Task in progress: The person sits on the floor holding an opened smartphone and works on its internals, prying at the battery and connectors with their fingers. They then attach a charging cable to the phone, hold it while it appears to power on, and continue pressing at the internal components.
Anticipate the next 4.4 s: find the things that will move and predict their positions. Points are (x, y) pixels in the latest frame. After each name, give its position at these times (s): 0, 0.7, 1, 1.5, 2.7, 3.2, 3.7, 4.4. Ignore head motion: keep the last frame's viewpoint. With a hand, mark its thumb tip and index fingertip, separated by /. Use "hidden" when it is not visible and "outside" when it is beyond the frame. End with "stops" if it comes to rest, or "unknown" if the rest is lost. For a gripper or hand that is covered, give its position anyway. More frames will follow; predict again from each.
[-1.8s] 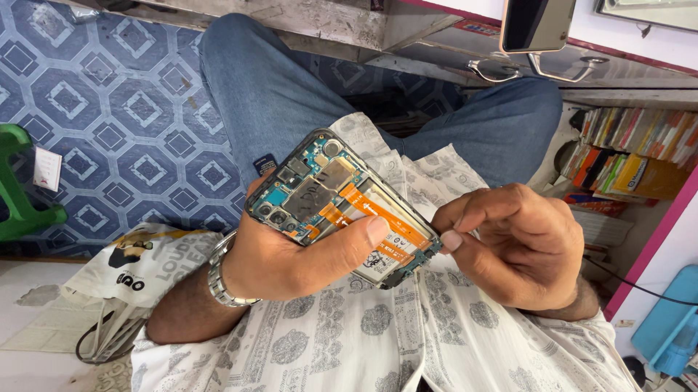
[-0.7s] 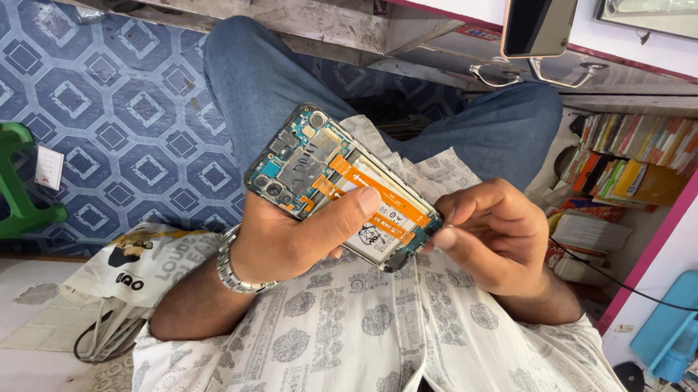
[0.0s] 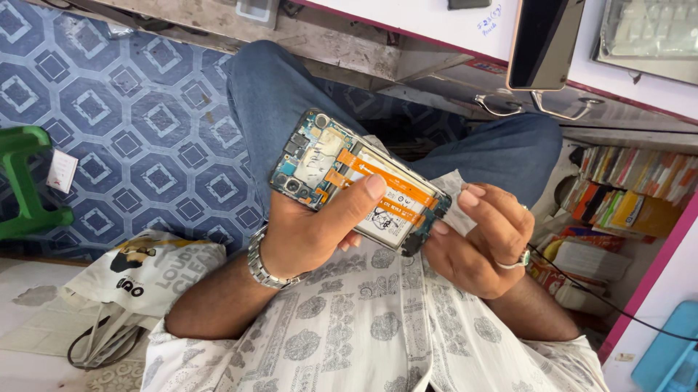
opened smartphone with exposed battery: (360, 181) (375, 185) (386, 205) (418, 188) (407, 189) (405, 181) (408, 182) (371, 281)
left hand: (374, 183)/(377, 172) (393, 197)/(397, 184) (406, 228)/(409, 204) (360, 209)/(369, 147) (369, 184)/(355, 133) (373, 176)/(368, 155) (371, 219)/(364, 160) (362, 294)/(394, 291)
right hand: (433, 215)/(445, 227) (450, 217)/(452, 219) (461, 256)/(446, 194) (449, 254)/(447, 208) (418, 247)/(440, 207) (426, 240)/(431, 198) (446, 238)/(429, 202) (439, 237)/(382, 205)

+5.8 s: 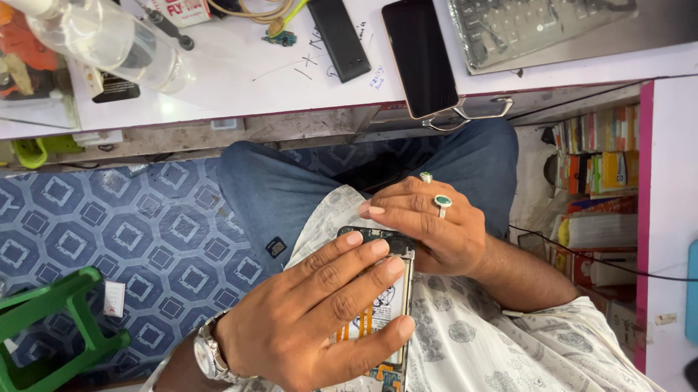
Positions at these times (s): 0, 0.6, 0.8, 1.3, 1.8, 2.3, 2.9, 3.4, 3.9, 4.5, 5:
opened smartphone with exposed battery: (376, 310) (382, 311) (391, 313) (371, 304) (324, 269) (341, 273) (311, 255) (326, 267) (324, 269) (299, 254) (311, 285)
white charging cable: hidden hidden hidden hidden outside outside outside outside outside outside (683, 302)
left hand: (385, 331)/(408, 316) (381, 342)/(417, 339) (384, 356)/(409, 344) (367, 323)/(386, 302) (325, 292)/(339, 271) (329, 288)/(357, 278) (296, 282)/(316, 256) (307, 298)/(333, 269) (309, 297)/(332, 268) (284, 267)/(305, 231) (308, 311)/(311, 275)
right hand: (371, 241)/(374, 211) (397, 257)/(406, 246) (391, 271)/(389, 258) (400, 236)/(415, 202) (489, 249)/(493, 255) (656, 321)/(639, 321) outside outside outside (652, 295)/(662, 285) (531, 133)/(537, 123)

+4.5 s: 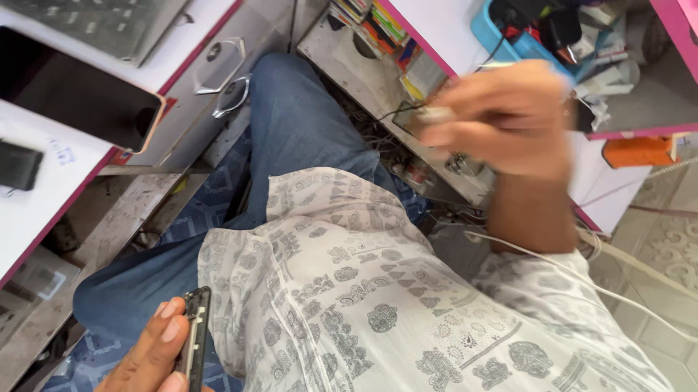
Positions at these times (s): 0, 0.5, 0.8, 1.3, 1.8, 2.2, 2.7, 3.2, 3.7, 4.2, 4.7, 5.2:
opened smartphone with exposed battery: (196, 346) (195, 387) (206, 389) outside outside (88, 382) (108, 360) (107, 354) (106, 352) (107, 352) (71, 329) (46, 226)
white charging cable: (589, 237) (382, 171) (329, 171) (334, 180) (299, 215) (278, 239) (290, 232) (292, 226) (295, 222) (292, 218) (277, 212) (232, 231)
left hand: (197, 368)/(177, 328) outside (230, 383)/(184, 380) outside outside outside/(62, 342) (75, 388)/(75, 327) (75, 379)/(75, 318) (82, 376)/(79, 314) (91, 372)/(95, 310) (50, 343)/(52, 288) (14, 231)/(50, 184)
right hand: (443, 129)/(439, 115) (204, 96)/(181, 91) (162, 77)/(109, 77) (212, 230)/(220, 225) (216, 243)/(190, 244) (185, 276)/(156, 279) (205, 274)/(174, 277) (203, 268)/(174, 269) (201, 261)/(178, 259) (198, 256)/(176, 257) (225, 244)/(193, 230) (338, 166)/(351, 173)

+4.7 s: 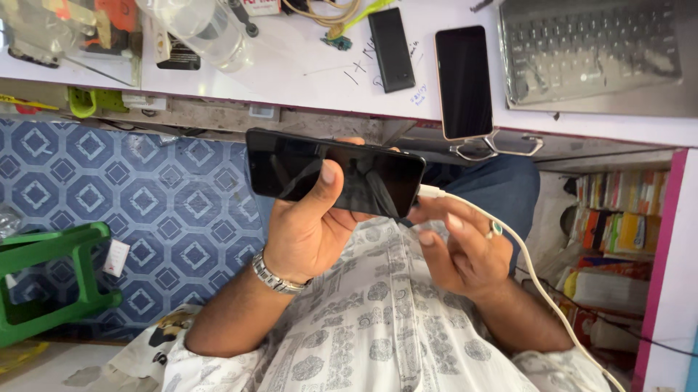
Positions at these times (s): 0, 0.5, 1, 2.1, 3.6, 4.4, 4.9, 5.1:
opened smartphone with exposed battery: (336, 174) (381, 116) (397, 122) (406, 119) (404, 145) (397, 141) stops
white charging cable: (531, 272) (522, 254) (527, 258) (527, 254) (527, 282) (507, 296) (495, 293) (494, 293)
left hand: (327, 169)/(355, 147) (378, 105)/(408, 101) (403, 120)/(423, 115) (412, 113)/(427, 107) (419, 147)/(432, 139) (305, 100)/(401, 54) (317, 87)/(408, 62) (317, 85)/(411, 60)
right hand: (425, 229)/(446, 210) (470, 255)/(468, 268) (462, 253)/(478, 291) (463, 257)/(473, 291) (457, 170)/(447, 147) (445, 171)/(441, 145) (438, 169)/(442, 144) (437, 168)/(440, 151)

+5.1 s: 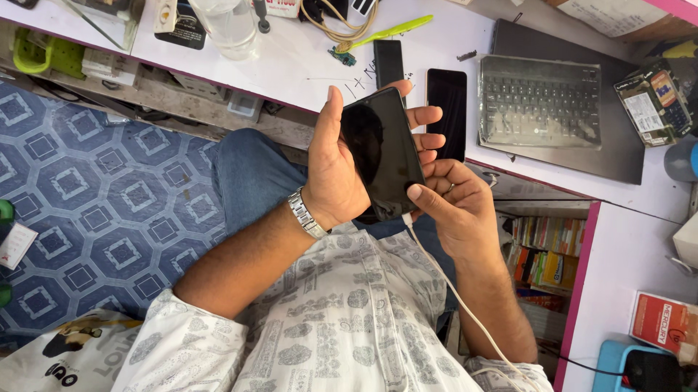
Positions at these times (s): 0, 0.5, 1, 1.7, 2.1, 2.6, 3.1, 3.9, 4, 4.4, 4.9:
opened smartphone with exposed battery: (382, 154) (385, 151) (386, 151) (386, 154) (386, 155) (386, 156) (388, 158) (403, 209) (409, 197) (412, 174) (396, 197)
white charging cable: (459, 302) (458, 301) (458, 302) (458, 303) (458, 303) (457, 303) (459, 305) (486, 342) (491, 340) (486, 337) (505, 360)
left hand: (325, 87)/(412, 84) (330, 84)/(415, 83) (331, 84)/(416, 83) (335, 89)/(417, 90) (334, 89)/(417, 92) (332, 89)/(419, 93) (390, 121)/(420, 91) (395, 225)/(435, 186) (410, 202)/(443, 152) (407, 160)/(410, 124) (381, 187)/(386, 159)
right hand: (416, 185)/(419, 170) (417, 187)/(421, 170) (418, 186)/(421, 171) (417, 188)/(420, 174) (417, 189)/(418, 174) (415, 189)/(419, 174) (418, 198)/(419, 179) (426, 245)/(454, 228) (433, 234)/(460, 215) (436, 219)/(457, 201) (448, 269)/(461, 237)

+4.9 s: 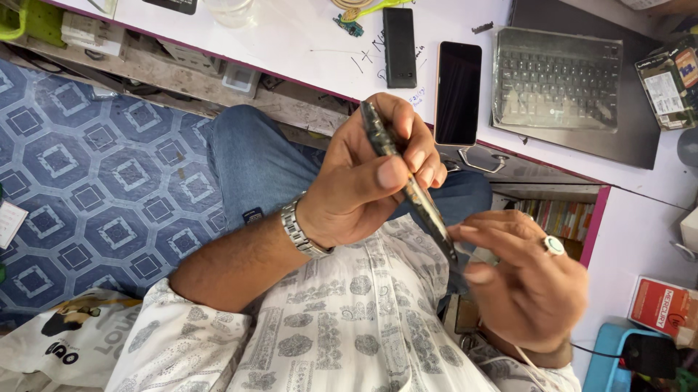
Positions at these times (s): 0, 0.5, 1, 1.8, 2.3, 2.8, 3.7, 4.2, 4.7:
opened smartphone with exposed battery: (409, 183) (390, 201) (367, 203) (367, 200) (376, 201) (385, 203) (415, 163) (412, 157) (413, 135)
white charging cable: (523, 357) (520, 317) (515, 319) (502, 317) (491, 322) (494, 322) (530, 291) (525, 294) (520, 282)
left hand: (394, 173)/(398, 142) (343, 207)/(383, 146) (310, 217)/(366, 148) (312, 209)/(361, 151) (328, 194)/(366, 155) (340, 199)/(376, 156) (370, 152)/(406, 131) (365, 143)/(390, 123) (373, 122)/(400, 99)
right hand: (459, 259)/(474, 225) (502, 259)/(493, 253) (439, 240)/(454, 220) (415, 228)/(428, 221) (405, 231)/(430, 220) (410, 226)/(439, 220) (434, 212)/(443, 195) (428, 207)/(442, 192) (432, 194)/(440, 174)

